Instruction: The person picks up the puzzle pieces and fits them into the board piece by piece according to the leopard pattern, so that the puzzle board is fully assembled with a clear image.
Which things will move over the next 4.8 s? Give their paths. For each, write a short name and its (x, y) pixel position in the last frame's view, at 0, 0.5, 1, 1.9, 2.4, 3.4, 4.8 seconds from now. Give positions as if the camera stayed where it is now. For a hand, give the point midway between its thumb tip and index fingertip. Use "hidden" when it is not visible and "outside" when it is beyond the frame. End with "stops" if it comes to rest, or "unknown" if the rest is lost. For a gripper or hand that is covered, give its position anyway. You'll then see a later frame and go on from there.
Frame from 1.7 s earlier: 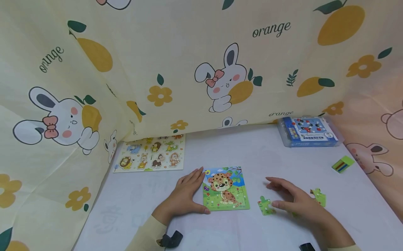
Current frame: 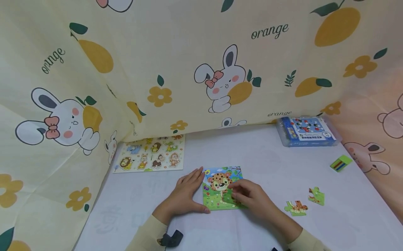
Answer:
green grass puzzle piece: (229, 197) (216, 197) (212, 198) stops
green puzzle piece with leopard tail: (317, 197) (317, 197) (317, 197) (317, 197) (317, 197) (317, 197) (293, 191)
right hand: (234, 191) (221, 192) (216, 193) (217, 196) (243, 187) (328, 170) (291, 186)

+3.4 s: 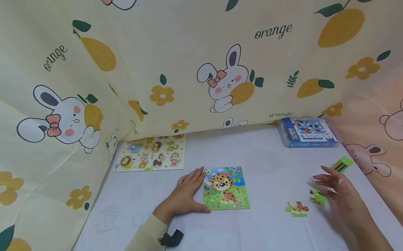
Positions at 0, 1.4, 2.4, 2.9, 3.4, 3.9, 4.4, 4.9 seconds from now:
green puzzle piece with leopard tail: (318, 198) (294, 192) (244, 194) (238, 193) stops
right hand: (329, 171) (292, 187) (248, 189) (241, 191) (241, 196) (243, 199) (245, 198) (282, 175)

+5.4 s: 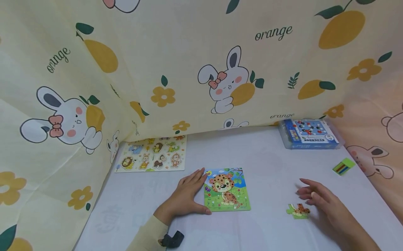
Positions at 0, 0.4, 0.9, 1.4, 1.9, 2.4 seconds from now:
puzzle piece with leopard body: (298, 211) (298, 211) (285, 207) (249, 201) (228, 198) (227, 199)
right hand: (306, 183) (305, 210) (293, 205) (256, 198) (235, 195) (232, 197)

